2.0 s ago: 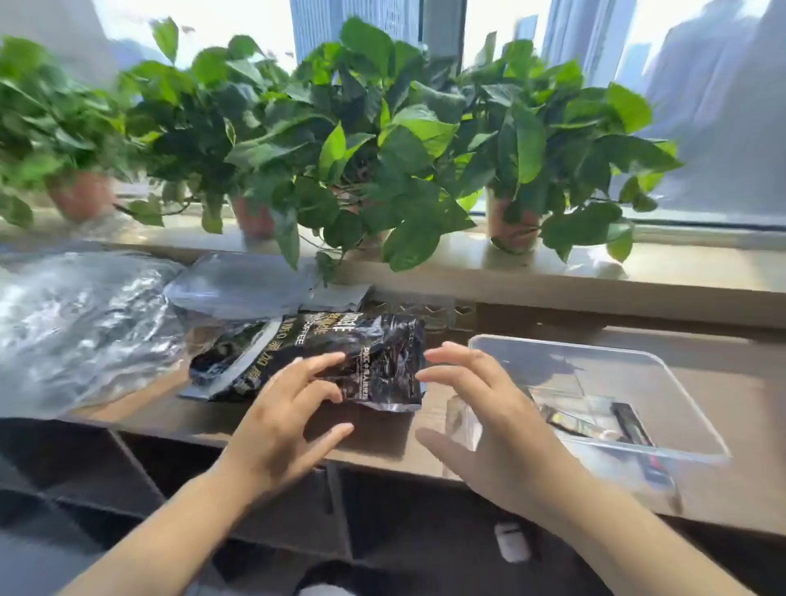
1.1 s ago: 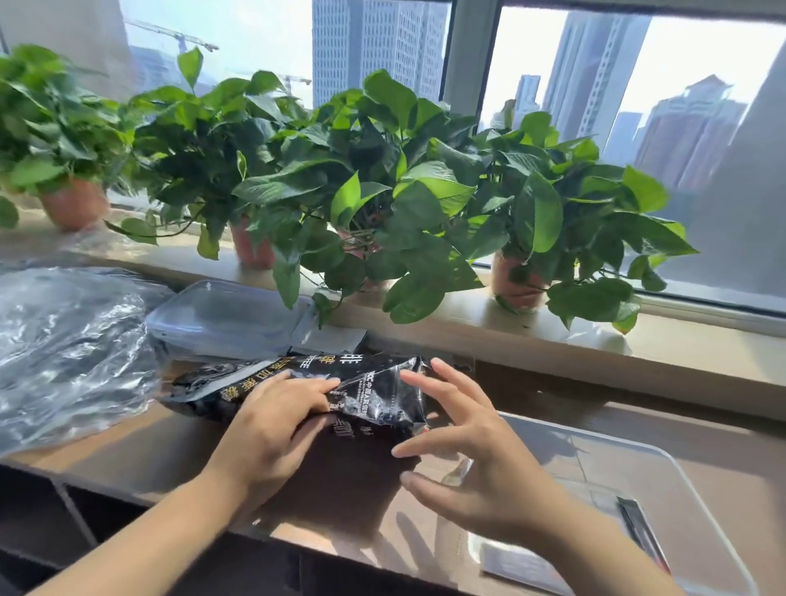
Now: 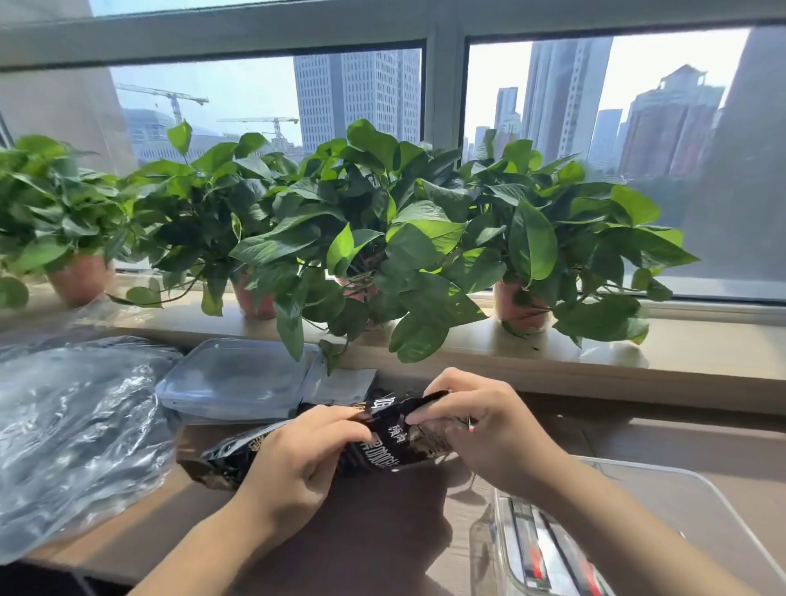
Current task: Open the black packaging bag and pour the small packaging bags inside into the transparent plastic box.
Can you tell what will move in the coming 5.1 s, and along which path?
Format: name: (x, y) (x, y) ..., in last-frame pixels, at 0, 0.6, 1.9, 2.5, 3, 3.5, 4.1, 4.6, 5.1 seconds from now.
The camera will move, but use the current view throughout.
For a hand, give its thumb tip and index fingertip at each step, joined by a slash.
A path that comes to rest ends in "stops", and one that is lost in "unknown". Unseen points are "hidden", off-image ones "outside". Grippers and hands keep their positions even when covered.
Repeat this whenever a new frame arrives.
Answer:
large black coffee bag: (325, 440) (328, 450) (366, 403) (442, 438) (487, 455) (483, 465) (479, 452) (496, 435) (500, 437)
left hand: (342, 431)/(369, 433) (354, 458)/(338, 459) (377, 423)/(349, 378) (470, 446)/(458, 386) (506, 457)/(486, 402) (391, 460)/(377, 418) (389, 455)/(373, 418) (399, 421)/(395, 379) (427, 423)/(426, 375)
right hand: (437, 415)/(409, 418) (425, 415)/(398, 406) (496, 372)/(476, 341) (579, 411)/(570, 371) (573, 438)/(565, 412) (558, 434)/(566, 426) (571, 429)/(573, 416) (626, 444)/(624, 424) (642, 457)/(636, 437)

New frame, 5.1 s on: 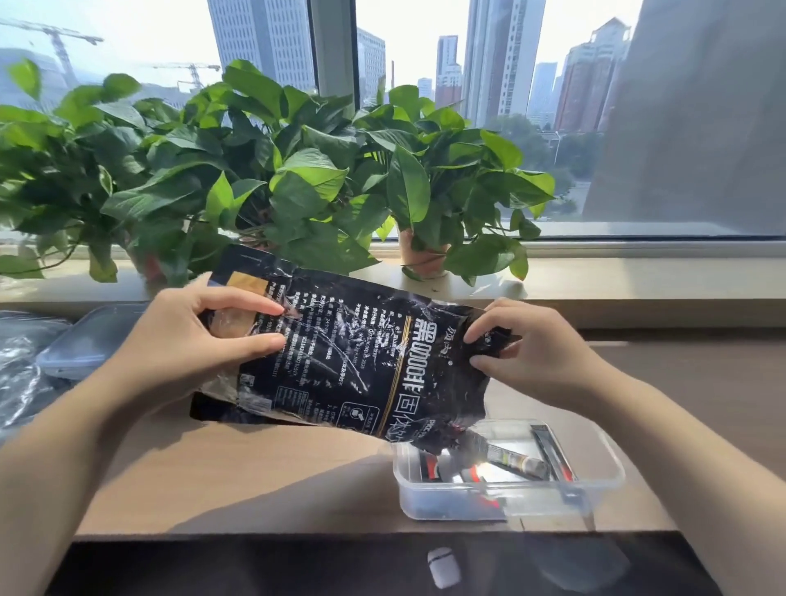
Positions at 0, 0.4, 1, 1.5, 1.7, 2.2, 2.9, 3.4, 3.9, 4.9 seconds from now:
large black coffee bag: (346, 354) (346, 349) (334, 342) (343, 343) (353, 345) (357, 344) (337, 358) (324, 364) (333, 368) (343, 396)
left hand: (282, 349)/(281, 308) (282, 342)/(275, 295) (272, 330)/(261, 278) (272, 329)/(268, 293) (286, 331)/(277, 291) (288, 329)/(270, 286) (259, 338)/(247, 294) (240, 345)/(226, 305) (234, 348)/(228, 319) (384, 376)/(385, 368)
right hand: (475, 360)/(467, 344) (485, 356)/(474, 347) (478, 348)/(464, 339) (490, 345)/(475, 334) (500, 348)/(486, 337) (505, 346)/(489, 336) (479, 346)/(463, 332) (461, 350)/(444, 339) (465, 339)/(449, 328) (482, 438)/(476, 400)

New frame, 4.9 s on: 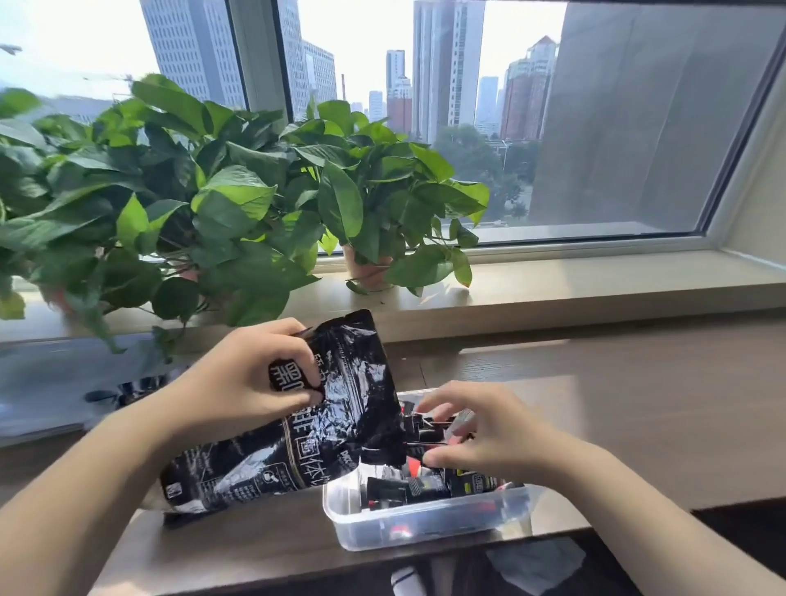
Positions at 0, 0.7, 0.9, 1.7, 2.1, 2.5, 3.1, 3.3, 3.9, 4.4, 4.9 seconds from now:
large black coffee bag: (270, 430) (246, 434) (247, 435) (222, 435) (210, 434) (203, 435) (163, 445) (151, 452) (138, 447) (135, 458) (155, 450)
left hand: (317, 402)/(315, 394) (290, 405)/(285, 393) (290, 408)/(283, 395) (259, 402)/(254, 382) (245, 398)/(240, 362) (235, 397)/(231, 362) (189, 407)/(184, 372) (201, 398)/(160, 372) (257, 385)/(214, 381) (301, 417)/(264, 375) (271, 418)/(275, 387)
right hand: (424, 455)/(416, 417) (427, 450)/(410, 400) (398, 436)/(383, 413) (395, 434)/(394, 428) (413, 423)/(409, 408) (390, 413)/(390, 419) (449, 412)/(441, 414) (450, 413)/(440, 413) (465, 412)/(453, 412) (472, 414)/(456, 409) (456, 409)/(443, 405)

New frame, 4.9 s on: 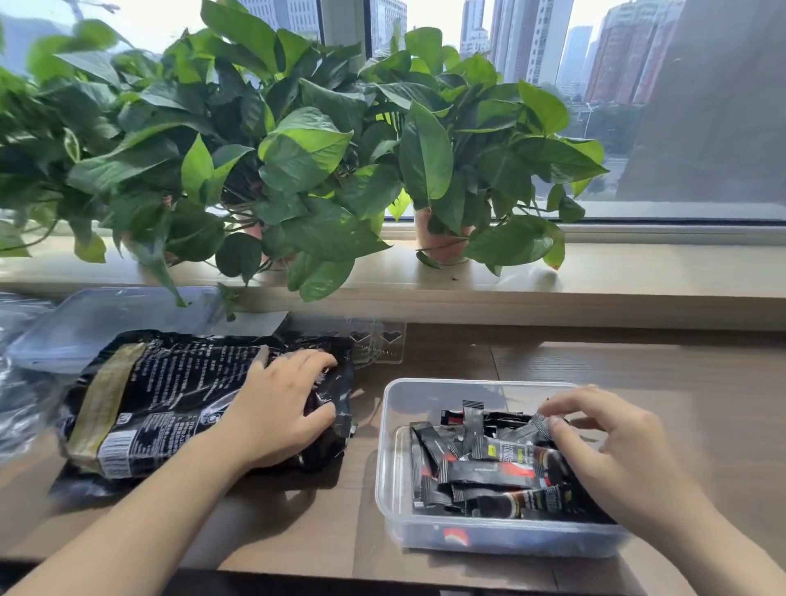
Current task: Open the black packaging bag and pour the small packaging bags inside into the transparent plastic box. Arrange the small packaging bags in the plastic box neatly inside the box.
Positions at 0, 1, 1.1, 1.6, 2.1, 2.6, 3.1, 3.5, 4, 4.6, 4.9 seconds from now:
left hand: (331, 401)/(335, 363) (449, 295)/(453, 320) (455, 308)/(456, 332) (453, 326)/(444, 358) (477, 370)/(465, 364) (491, 422)/(476, 368) (478, 434)/(472, 361) (471, 443)/(477, 362) (452, 417)/(450, 396) (437, 467)/(452, 397) (444, 482)/(457, 405)
right hand: (550, 423)/(537, 419) (512, 303)/(504, 306) (513, 312)/(505, 316) (483, 381)/(476, 363) (484, 417)/(470, 359) (508, 436)/(480, 358) (507, 426)/(481, 357) (510, 435)/(490, 382) (499, 422)/(490, 385) (492, 442)/(489, 406) (511, 464)/(505, 436)

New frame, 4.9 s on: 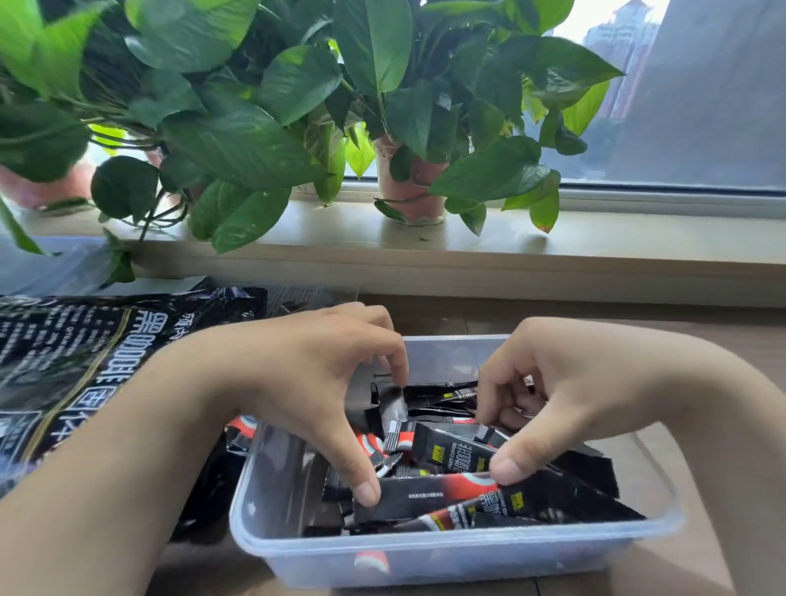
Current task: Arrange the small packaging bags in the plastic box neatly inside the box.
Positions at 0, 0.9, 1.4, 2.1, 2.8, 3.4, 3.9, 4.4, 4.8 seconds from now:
small bunch of black coffee sachets: hidden hidden (524, 448) (541, 457) (525, 433) (518, 432) (533, 368) (523, 352) (460, 365)
left hand: (380, 507)/(412, 388) (387, 506)/(430, 387) (389, 505)/(433, 390) (380, 437)/(394, 394) (330, 431)/(361, 391) (373, 423)/(383, 411) (353, 338)/(388, 300) (325, 356)/(364, 280) (377, 322)/(395, 318)
right hand: (488, 477)/(480, 432) (485, 456)/(505, 426) (487, 449)/(502, 415) (510, 439)/(522, 428) (501, 432)/(487, 402) (495, 413)/(482, 374) (520, 364)/(518, 336) (518, 341)/(502, 313) (453, 367)/(448, 340)

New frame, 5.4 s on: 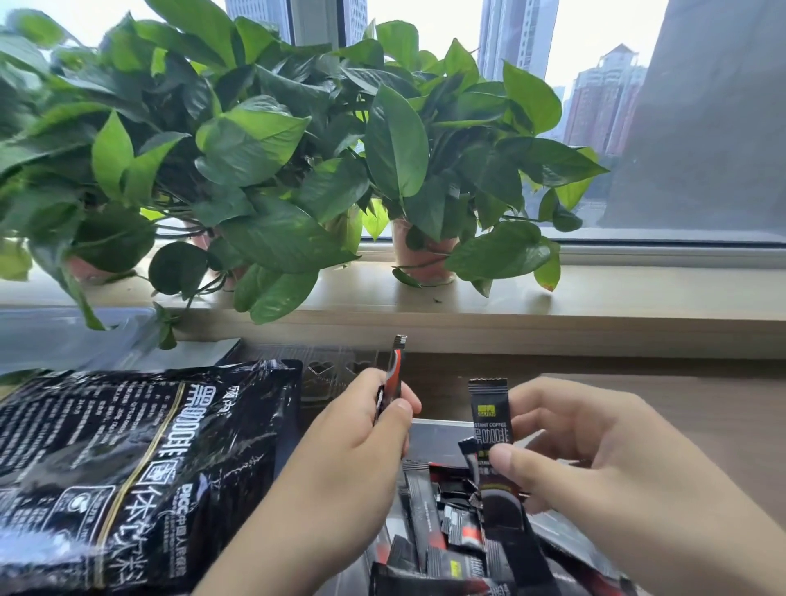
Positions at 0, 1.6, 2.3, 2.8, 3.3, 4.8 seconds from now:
small bunch of black coffee sachets: (494, 452) (420, 434) (430, 435) (457, 452) (461, 450) (451, 442)
left hand: (397, 390)/(418, 401) (462, 437)/(445, 438) (486, 433)/(460, 400) (444, 370)/(500, 402) (474, 416)/(516, 393) (479, 477)/(461, 422)
right hand: (486, 454)/(474, 425) (400, 556)/(368, 407) (415, 544)/(407, 342) (433, 539)/(436, 350) (429, 551)/(437, 345) (483, 428)/(469, 409)

